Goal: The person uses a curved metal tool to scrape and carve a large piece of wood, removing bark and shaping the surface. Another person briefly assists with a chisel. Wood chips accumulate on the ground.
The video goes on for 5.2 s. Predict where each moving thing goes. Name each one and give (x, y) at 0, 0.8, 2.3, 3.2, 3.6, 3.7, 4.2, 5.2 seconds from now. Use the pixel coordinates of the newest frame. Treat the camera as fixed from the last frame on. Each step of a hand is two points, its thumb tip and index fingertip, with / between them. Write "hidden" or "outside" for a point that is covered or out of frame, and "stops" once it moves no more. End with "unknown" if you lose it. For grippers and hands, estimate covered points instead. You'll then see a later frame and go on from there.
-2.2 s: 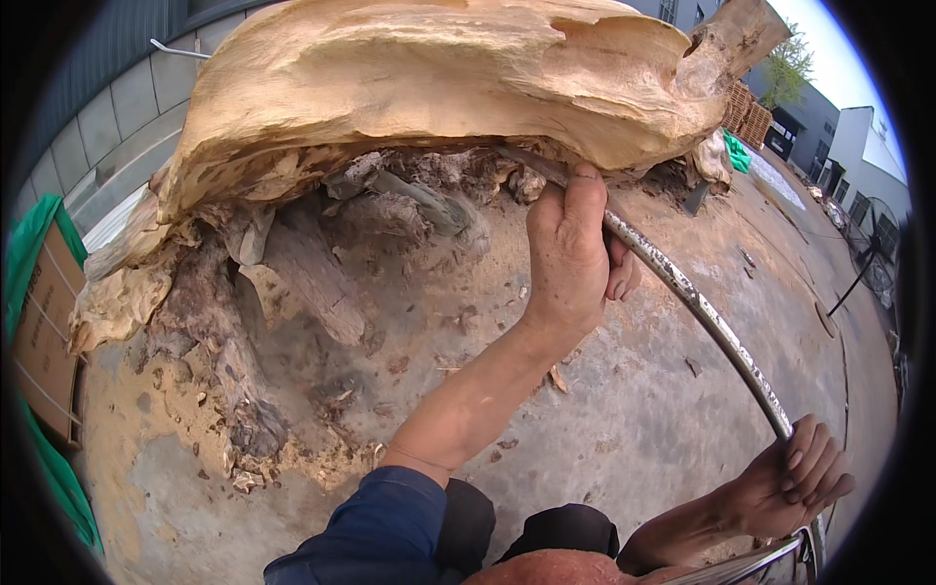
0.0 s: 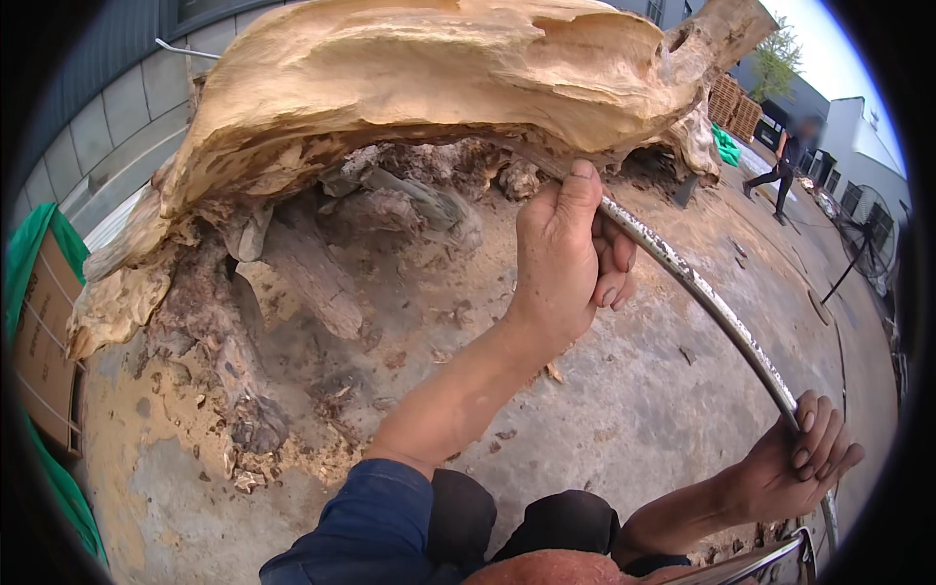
long curved metal scraping bar: (708, 297) (746, 204) (617, 353) (615, 318) (603, 309) (625, 298) (591, 257) (596, 522)
left hand: (581, 162)/(608, 208) (551, 129)/(601, 172) (597, 216)/(603, 238) (576, 198)/(595, 222) (570, 197)/(588, 218) (582, 193)/(599, 213) (484, 149)/(512, 157) (591, 313)/(604, 278)

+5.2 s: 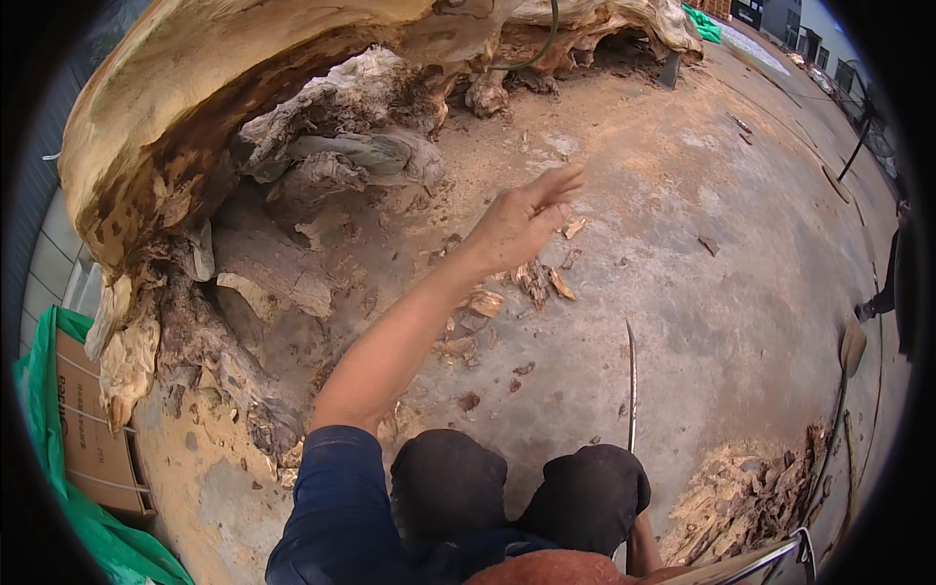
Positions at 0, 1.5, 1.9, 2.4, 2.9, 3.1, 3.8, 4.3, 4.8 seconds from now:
long curved metal scraping bar: (632, 446) (592, 465) (596, 469) (601, 448) (608, 430) (608, 420) (604, 419) (595, 462) (593, 466)
left hand: (554, 223)/(562, 176) (543, 245)/(535, 188) (539, 251)/(528, 202) (524, 399)/(526, 376) (529, 396)/(531, 367) (523, 443)/(532, 411) (488, 389)/(493, 382) (458, 380)/(466, 375) (522, 419)/(521, 402)
right hand: (620, 477)/(616, 480) (582, 484)/(580, 487) (584, 485)/(582, 486) (590, 487)/(590, 490) (604, 466)/(602, 469) (609, 449)/(608, 453) (605, 447)/(602, 451) (584, 491)/(579, 494) (585, 490)/(582, 494)

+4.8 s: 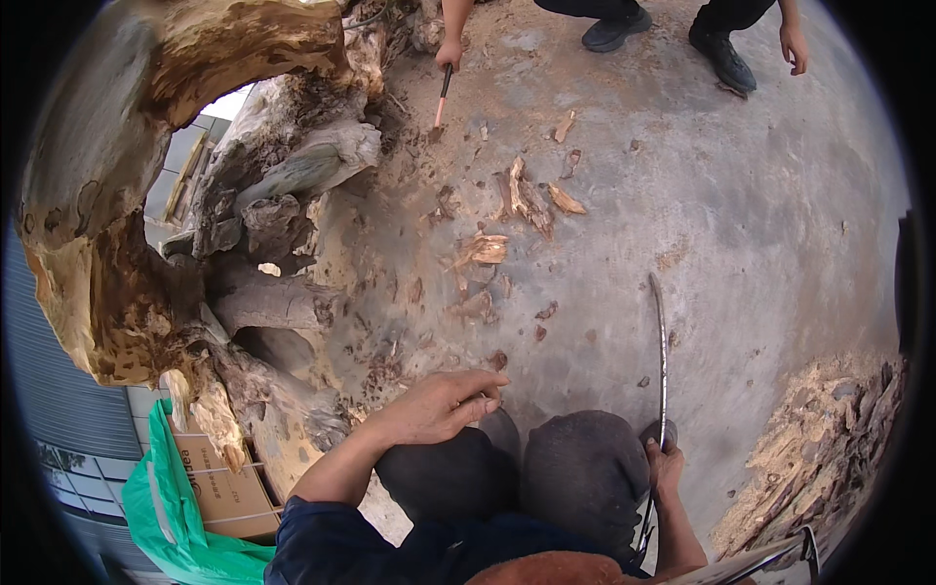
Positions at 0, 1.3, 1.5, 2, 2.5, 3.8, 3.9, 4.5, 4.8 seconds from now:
left hand: (493, 403)/(502, 378) (464, 356)/(477, 350) (422, 354)/(438, 359) (440, 374)/(449, 375) (451, 362)/(459, 367) (468, 351)/(473, 358) (468, 352)/(473, 357) (471, 348)/(477, 354) (473, 352)/(481, 355)

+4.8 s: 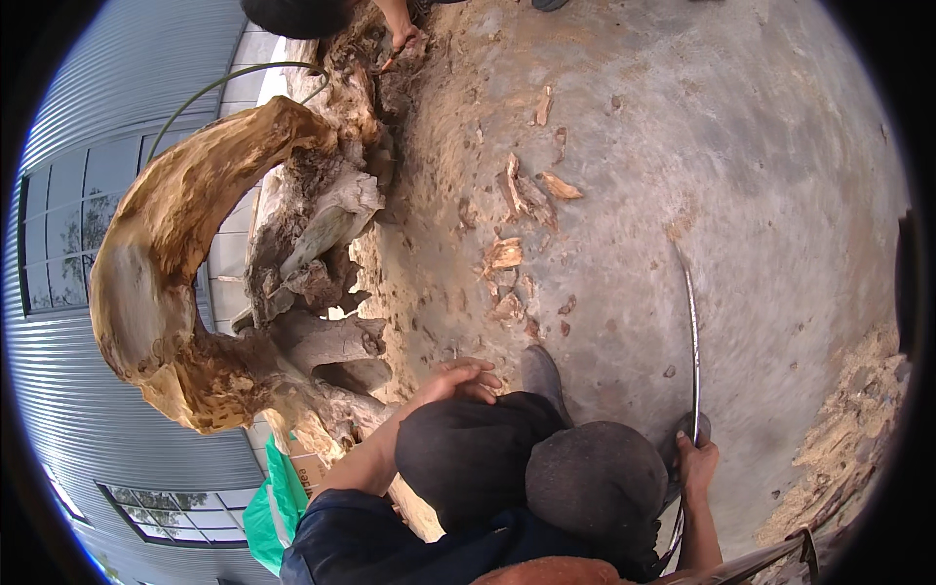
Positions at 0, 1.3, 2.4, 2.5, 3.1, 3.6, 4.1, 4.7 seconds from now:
long curved metal scraping bar: (696, 398) (695, 386) (690, 378) (686, 370) (661, 278) (677, 290) (697, 300) (696, 287)
left hand: (476, 368)/(491, 367) (514, 354)/(526, 351) (581, 330)/(593, 335) (580, 331)/(594, 335) (553, 310)/(566, 304) (529, 277)/(538, 273) (443, 229)/(441, 210) (392, 238)/(389, 218)
right hand: (684, 430)/(682, 441) (689, 427)/(693, 433) (681, 431)/(692, 440) (677, 426)/(690, 434) (681, 322)/(686, 322) (694, 331)/(703, 328) (710, 329)/(717, 329) (719, 323)/(726, 325)

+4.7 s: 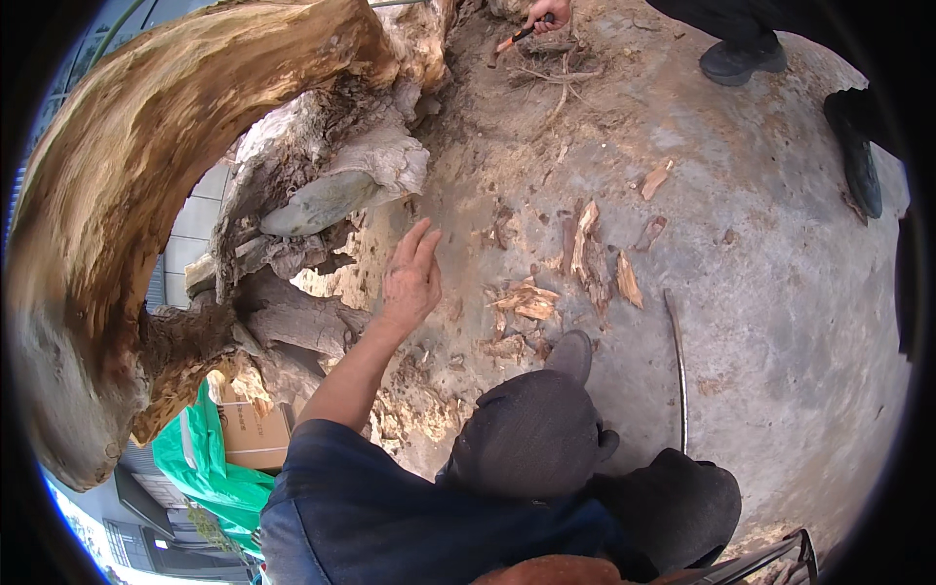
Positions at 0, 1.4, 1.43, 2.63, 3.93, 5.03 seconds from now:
long curved metal scraping bar: (684, 417) (690, 407) (690, 407) (695, 423) (658, 285) (614, 199)
left hand: (428, 256)/(434, 230) (406, 170)/(406, 155) (404, 170)/(404, 155) (437, 126)/(428, 116) (399, 157)/(392, 147) (402, 156)/(400, 147)
right hand: (688, 458)/(690, 457) (696, 439)/(698, 443) (695, 439)/(697, 443) (684, 461)/(683, 467) (681, 319)/(683, 324) (654, 240)/(662, 241)

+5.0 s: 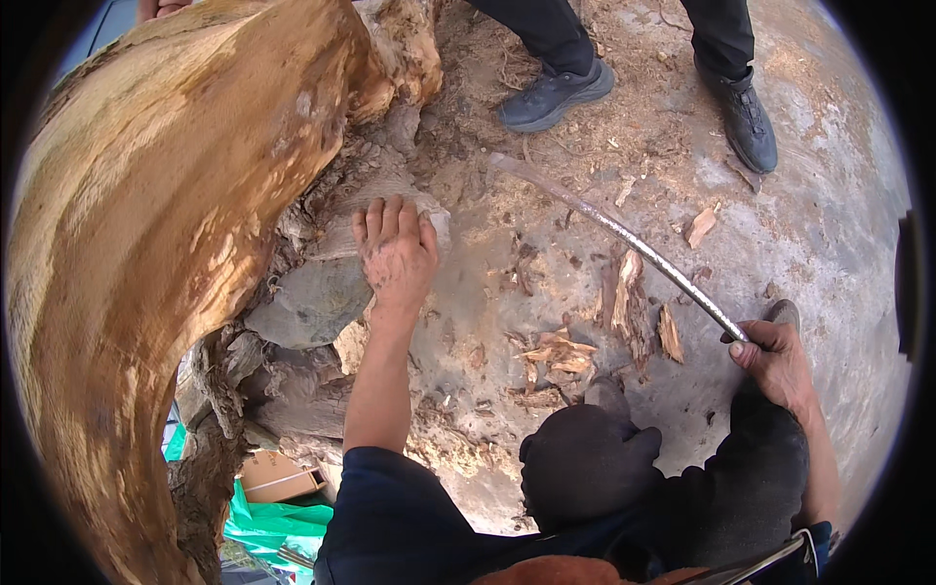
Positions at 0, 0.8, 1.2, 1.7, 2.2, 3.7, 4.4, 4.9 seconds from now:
long curved metal scraping bar: (687, 287) (632, 220) (606, 187) (577, 167) (610, 157) (657, 130) (653, 109) (640, 113)
left hand: (417, 217)/(411, 203) (460, 313)/(460, 293) (508, 315)/(506, 300) (562, 184)/(574, 196) (564, 113)/(585, 125) (576, 94)/(589, 100) (568, 79)/(587, 85) (533, 86)/(554, 88)
right hand: (729, 348)/(731, 340) (697, 254)/(689, 250) (667, 217)/(661, 216) (632, 193)/(628, 189) (703, 214)/(704, 217) (776, 187)/(784, 200) (772, 158)/(787, 181) (739, 151)/(757, 166)

